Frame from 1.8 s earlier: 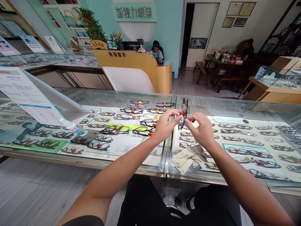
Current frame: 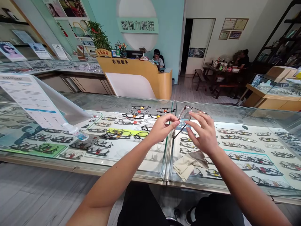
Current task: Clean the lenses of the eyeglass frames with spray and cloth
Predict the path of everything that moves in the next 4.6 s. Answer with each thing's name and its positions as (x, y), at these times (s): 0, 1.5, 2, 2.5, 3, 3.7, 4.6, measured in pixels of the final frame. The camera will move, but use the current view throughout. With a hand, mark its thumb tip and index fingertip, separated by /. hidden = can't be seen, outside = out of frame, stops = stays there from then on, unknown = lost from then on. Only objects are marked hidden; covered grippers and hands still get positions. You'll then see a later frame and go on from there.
dark-rimmed eyeglasses: (183, 119) (186, 117) (189, 118) (197, 114) (199, 112) (198, 110) (189, 121)
small white spray bottle: (80, 135) (80, 135) (80, 135) (64, 132) (76, 124) (168, 117) (176, 122)
left hand: (181, 122)/(178, 124) (184, 126)/(181, 126) (181, 128)/(180, 124) (74, 130)/(51, 128) (86, 126)/(80, 127) (165, 103)/(170, 123) (181, 115)/(179, 126)
right hand: (188, 129)/(183, 123) (181, 132)/(182, 123) (185, 130)/(185, 124) (192, 126)/(192, 119) (194, 123)/(194, 118) (195, 121)/(191, 118) (190, 127)/(184, 125)

